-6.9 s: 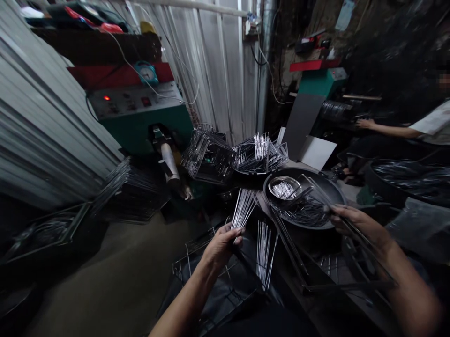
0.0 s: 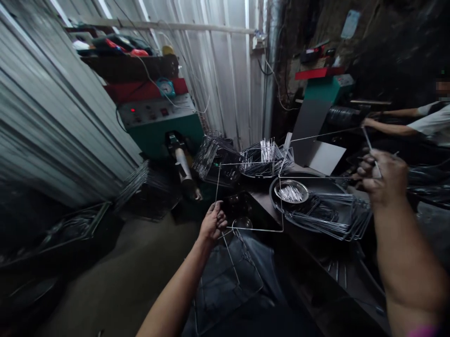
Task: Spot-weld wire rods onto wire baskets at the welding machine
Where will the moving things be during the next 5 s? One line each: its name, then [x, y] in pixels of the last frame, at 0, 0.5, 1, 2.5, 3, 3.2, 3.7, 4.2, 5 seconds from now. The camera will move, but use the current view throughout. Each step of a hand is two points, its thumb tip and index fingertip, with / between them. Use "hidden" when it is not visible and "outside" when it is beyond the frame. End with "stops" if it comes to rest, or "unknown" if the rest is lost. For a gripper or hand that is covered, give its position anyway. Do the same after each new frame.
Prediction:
single rectangular wire frame: [288, 178] [290, 192] [290, 193] [291, 207] [283, 207] [284, 207] [263, 225] [246, 227] [264, 207]
left hand: [222, 201]/[223, 203] [215, 213]/[218, 212] [218, 217]/[221, 216] [207, 221]/[224, 223] [217, 229]/[223, 229] [222, 230]/[225, 229] [217, 222]/[221, 218] [206, 227]/[209, 221] [203, 221]/[206, 217]

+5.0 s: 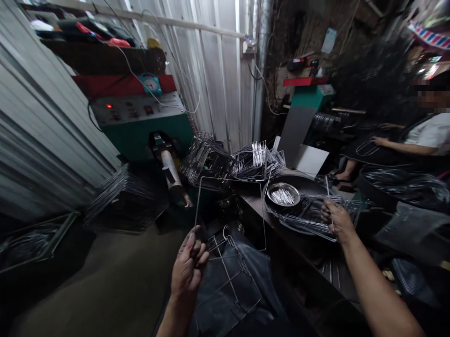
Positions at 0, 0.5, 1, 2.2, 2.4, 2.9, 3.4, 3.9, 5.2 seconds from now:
single rectangular wire frame: [262, 213] [227, 217] [240, 223] [239, 213] [240, 214] [249, 216] [240, 212] [235, 212] [227, 236]
left hand: [196, 233]/[198, 228] [163, 279]/[142, 264] [177, 255]/[174, 246] [173, 241]/[177, 235] [173, 241]/[177, 235] [183, 243]/[180, 236] [168, 230]/[173, 222] [188, 227]/[194, 219] [229, 232]/[218, 239]
right hand: [321, 198]/[319, 202] [291, 217]/[284, 218] [298, 226]/[287, 218] [299, 223]/[293, 219] [302, 224]/[296, 218] [314, 224]/[309, 215] [295, 231]/[293, 227] [258, 255]/[252, 241] [241, 232]/[246, 235]

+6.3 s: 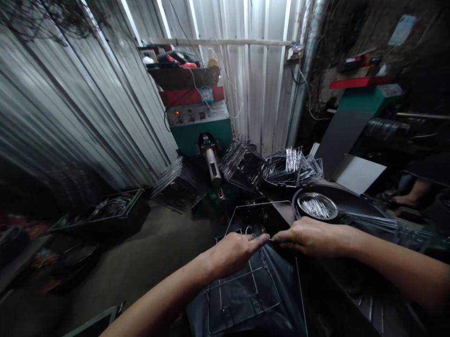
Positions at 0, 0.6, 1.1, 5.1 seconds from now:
single rectangular wire frame: [266, 239] [263, 232] [295, 226] [226, 249]
left hand: [246, 248]/[267, 237] [233, 236]/[241, 228] [240, 208]/[244, 199] [148, 269]/[186, 248]
right hand: [284, 245]/[275, 247] [288, 225]/[283, 227] [329, 162]/[315, 176] [252, 197]/[257, 205]

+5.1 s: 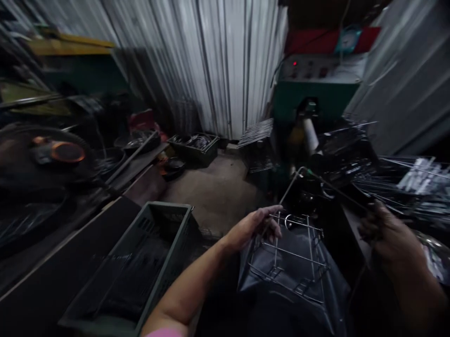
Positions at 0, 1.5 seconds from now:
single rectangular wire frame: [323, 234] [288, 254]
right hand: [373, 200]/[375, 212] [317, 246]/[313, 237]

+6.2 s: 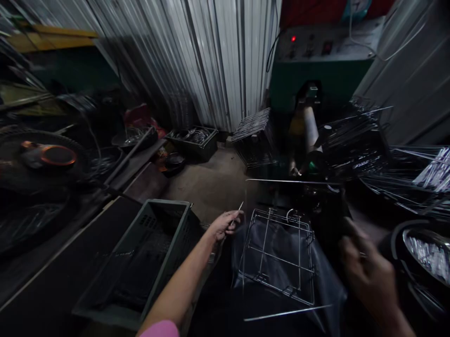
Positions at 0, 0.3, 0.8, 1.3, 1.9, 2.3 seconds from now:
single rectangular wire frame: [292, 248] [281, 257] [285, 251] [288, 253] [292, 249] [282, 252]
left hand: [240, 212]/[243, 212] [245, 220]/[252, 222] [251, 227]/[253, 221] [256, 233]/[255, 221] [251, 227]/[253, 219] [255, 228]/[256, 219]

